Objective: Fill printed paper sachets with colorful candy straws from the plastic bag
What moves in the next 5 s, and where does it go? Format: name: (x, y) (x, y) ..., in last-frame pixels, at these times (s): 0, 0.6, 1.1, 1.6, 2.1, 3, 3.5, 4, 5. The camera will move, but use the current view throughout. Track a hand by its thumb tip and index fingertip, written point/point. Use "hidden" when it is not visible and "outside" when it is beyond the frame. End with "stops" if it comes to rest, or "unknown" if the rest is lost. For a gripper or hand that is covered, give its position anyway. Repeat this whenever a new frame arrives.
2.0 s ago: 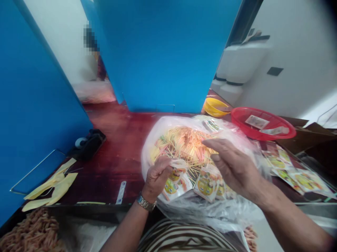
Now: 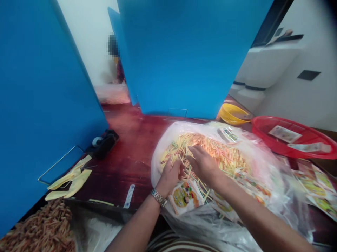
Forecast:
printed paper sachet: (185, 195) (185, 195) (185, 195) (185, 189) (184, 190) (207, 191) (220, 203) stops
bunch of colorful candy straws: (184, 161) (188, 163) (202, 171) (199, 167) (191, 174) hidden hidden hidden hidden
left hand: (182, 162)/(183, 166) (187, 176)/(184, 169) (183, 181)/(181, 184) (186, 178)/(185, 183) (185, 177)/(190, 176) (212, 201)/(208, 195) (171, 186)/(166, 183) (169, 185)/(165, 186) unknown
right hand: (185, 159)/(180, 153) (193, 165)/(190, 168) (210, 178)/(208, 184) (207, 170)/(201, 171) (199, 177)/(194, 181) (217, 194)/(208, 179) (179, 165)/(178, 165) (171, 165)/(170, 163) (183, 169)/(181, 173)

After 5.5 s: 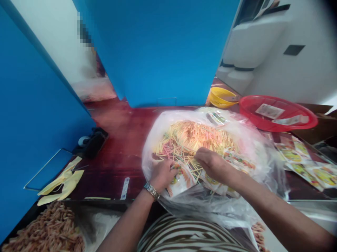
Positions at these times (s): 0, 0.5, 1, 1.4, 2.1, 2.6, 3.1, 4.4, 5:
printed paper sachet: (179, 180) (178, 176) (177, 177) (177, 176) (211, 177) (205, 175) stops
bunch of colorful candy straws: (194, 157) (187, 159) (183, 163) (181, 160) hidden hidden hidden hidden hidden
bunch of colorful candy straws: hidden hidden hidden hidden hidden (157, 148) (157, 148) (166, 149) (189, 149)
left hand: (179, 170)/(175, 170) (177, 166)/(176, 169) (178, 168)/(177, 170) (177, 165)/(180, 170) (175, 168)/(178, 169) (157, 165)/(156, 167) (156, 166)/(156, 168) (175, 157)/(173, 152) (173, 165)/(171, 170)
right hand: (200, 162)/(198, 170) (194, 160)/(189, 164) (191, 166)/(186, 170) (193, 164)/(182, 165) (217, 168)/(207, 160) (158, 147)/(159, 148) (159, 144)/(159, 146) (173, 148)/(173, 154) (195, 151)/(194, 158)

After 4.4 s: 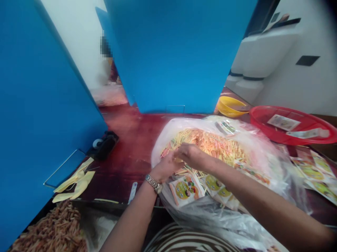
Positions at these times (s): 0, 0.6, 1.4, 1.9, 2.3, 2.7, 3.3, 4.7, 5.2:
printed paper sachet: (186, 190) (185, 186) (186, 184) (185, 184) (186, 184) (215, 187) (214, 190) stops
bunch of colorful candy straws: (176, 155) (199, 157) (196, 165) (192, 165) hidden hidden hidden hidden hidden
bunch of colorful candy straws: hidden hidden hidden hidden hidden hidden (166, 158) (174, 159) (172, 157)
left hand: (184, 165)/(182, 159) (181, 173)/(179, 178) (189, 172)/(186, 176) (189, 170)/(190, 176) (191, 173)/(198, 169) (176, 179)/(173, 182) (168, 181)/(165, 186) (171, 149)/(176, 151) (171, 145)/(173, 148)
right hand: (183, 155)/(182, 161) (205, 160)/(204, 167) (202, 169)/(198, 173) (203, 170)/(194, 171) (216, 173)/(205, 156) (211, 169)/(208, 169) (169, 160)/(168, 156) (181, 150)/(179, 154) (183, 156)/(184, 161)

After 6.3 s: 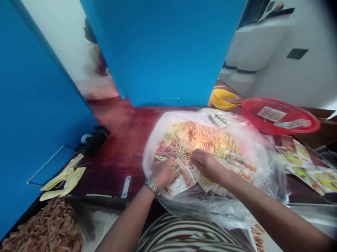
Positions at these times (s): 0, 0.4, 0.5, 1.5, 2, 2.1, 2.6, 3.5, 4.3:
printed paper sachet: (180, 179) (179, 178) (178, 177) (175, 176) (176, 178) (175, 178) (172, 175) (180, 178) (207, 177)
bunch of colorful candy straws: (190, 158) (184, 160) (182, 159) (183, 152) (173, 159) hidden hidden hidden hidden
left hand: (180, 173)/(176, 166) (177, 164)/(176, 163) (177, 163)/(177, 165) (179, 164)/(177, 170) (178, 168)/(184, 168) (175, 168)/(182, 165) (166, 167)/(171, 160) (176, 169)/(181, 161) (153, 147)/(155, 135)
right hand: (194, 161)/(194, 168) (186, 164)/(188, 172) (186, 168)/(185, 174) (190, 155)/(184, 155) (185, 169)/(174, 161) (186, 161)/(177, 152) (174, 146)/(175, 147) (186, 166)/(181, 156) (205, 164)/(203, 168)

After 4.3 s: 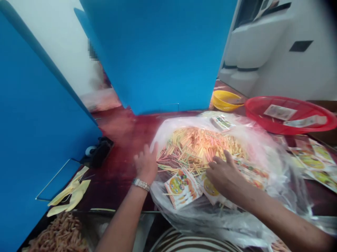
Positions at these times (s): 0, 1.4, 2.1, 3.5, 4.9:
bunch of colorful candy straws: hidden (182, 157) (195, 165) (181, 164) hidden
left hand: (155, 156)/(157, 143) (195, 165)/(189, 169) (186, 180)/(180, 174) (180, 174)/(185, 169) (177, 170)/(181, 165)
right hand: (210, 172)/(209, 177) (182, 161)/(184, 164) (206, 172)/(203, 178) (196, 168)/(185, 163) (198, 160)/(195, 161)

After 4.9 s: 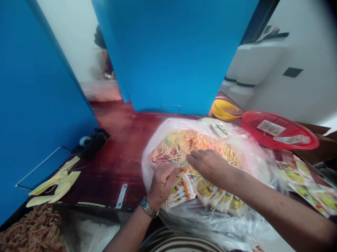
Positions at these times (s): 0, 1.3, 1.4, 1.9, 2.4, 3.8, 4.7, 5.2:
printed paper sachet: (175, 186) (174, 188) (174, 188) (200, 187) (204, 190) stops
bunch of colorful candy straws: hidden hidden hidden hidden (160, 157) (176, 154) (162, 161) (170, 159)
left hand: (176, 171)/(180, 166) (177, 169)/(181, 163) (179, 169)/(184, 163) (202, 188)/(201, 180) (148, 162)/(154, 153) (187, 160)/(186, 160) (166, 156)/(166, 155) (186, 162)/(180, 166)
right hand: (197, 163)/(194, 164) (195, 159)/(191, 155) (191, 162)/(186, 158) (208, 182)/(199, 170) (166, 159)/(166, 160) (184, 165)/(173, 144) (174, 153)/(175, 156) (176, 158)/(173, 160)

